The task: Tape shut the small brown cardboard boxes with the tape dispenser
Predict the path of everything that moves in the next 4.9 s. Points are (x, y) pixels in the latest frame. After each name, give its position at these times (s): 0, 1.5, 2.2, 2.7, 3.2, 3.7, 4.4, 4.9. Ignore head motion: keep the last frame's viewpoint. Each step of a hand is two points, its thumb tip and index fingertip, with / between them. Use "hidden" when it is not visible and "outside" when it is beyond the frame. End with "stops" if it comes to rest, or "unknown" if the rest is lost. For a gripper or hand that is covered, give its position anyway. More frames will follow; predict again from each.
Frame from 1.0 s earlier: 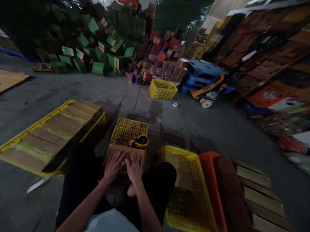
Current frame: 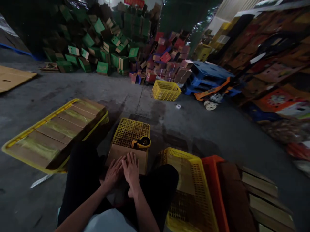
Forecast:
left hand: (122, 169)/(127, 160) (122, 175)/(127, 165) (115, 164)/(111, 153) (122, 172)/(126, 162) (119, 168)/(118, 157) (118, 173)/(121, 165) (115, 156)/(110, 147) (115, 156)/(110, 147)
right hand: (124, 161)/(128, 153) (117, 175)/(125, 161) (135, 174)/(144, 165) (119, 171)/(126, 159) (129, 171)/(137, 161) (109, 161)/(115, 151) (137, 164)/(144, 157) (142, 163)/(146, 158)

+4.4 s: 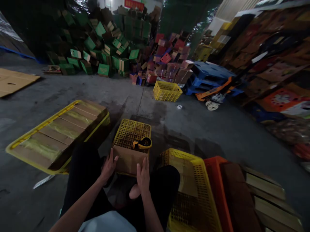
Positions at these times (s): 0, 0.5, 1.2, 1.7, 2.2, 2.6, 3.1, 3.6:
small brown cardboard box: (130, 161) (130, 162) (129, 162) (129, 161) (128, 157) (134, 160) (137, 156) (134, 153)
left hand: (116, 156)/(111, 148) (116, 156)/(111, 148) (119, 167)/(120, 157) (113, 160)/(112, 154) (133, 176)/(136, 160) (135, 176)/(142, 164) (128, 176)/(131, 155) (129, 175)/(130, 151)
right hand: (138, 164)/(145, 157) (143, 164)/(147, 159) (136, 170)/(142, 160) (142, 169)/(149, 162) (137, 168)/(138, 160) (137, 171)/(141, 158) (137, 169)/(142, 155) (133, 168)/(136, 154)

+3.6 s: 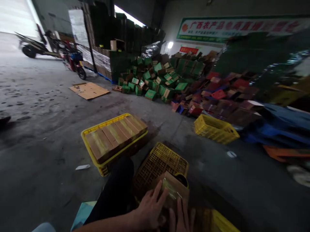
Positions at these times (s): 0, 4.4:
small brown cardboard box: (172, 195) (178, 200)
left hand: (160, 222)/(166, 189) (171, 216)/(177, 207)

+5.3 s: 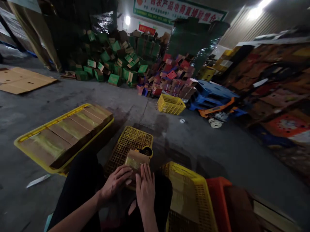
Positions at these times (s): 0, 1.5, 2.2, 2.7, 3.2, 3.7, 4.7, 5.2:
small brown cardboard box: (137, 166) (138, 164) (134, 172) (128, 183) (124, 175) (126, 174) (124, 171) (126, 173)
left hand: (128, 180)/(134, 172) (133, 169)/(138, 158) (122, 166)/(128, 163) (131, 204)/(129, 182) (132, 193)/(141, 178) (118, 188)/(125, 171) unknown
right hand: (136, 175)/(140, 164) (136, 173)/(141, 162) (142, 173)/(148, 163) unknown

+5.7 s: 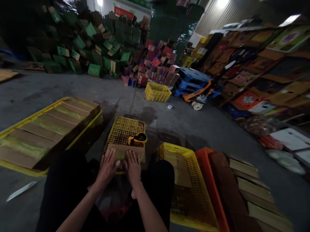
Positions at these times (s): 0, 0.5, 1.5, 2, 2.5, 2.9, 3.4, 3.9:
left hand: (116, 162)/(115, 150) (121, 159)/(119, 149) (122, 156)/(122, 146) (117, 154)/(115, 144) (115, 153)/(113, 144) (115, 153)/(112, 144) (111, 148)/(108, 138) (76, 113)/(68, 108)
right hand: (124, 161)/(126, 152) (136, 158)/(140, 150) unknown

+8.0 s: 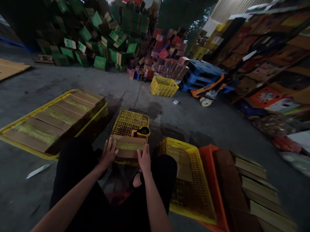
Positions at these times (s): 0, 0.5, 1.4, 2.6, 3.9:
small brown cardboard box: (128, 148) (128, 150) (129, 148) (126, 141) (127, 141)
left hand: (116, 150)/(116, 141) (120, 150)/(116, 141) (120, 148)/(113, 137) (133, 143)/(129, 131) (120, 140)/(121, 133)
right hand: (139, 149)/(146, 144) (134, 158)/(144, 150) (133, 156)/(141, 148) (133, 144)/(133, 136) (127, 146)/(127, 138)

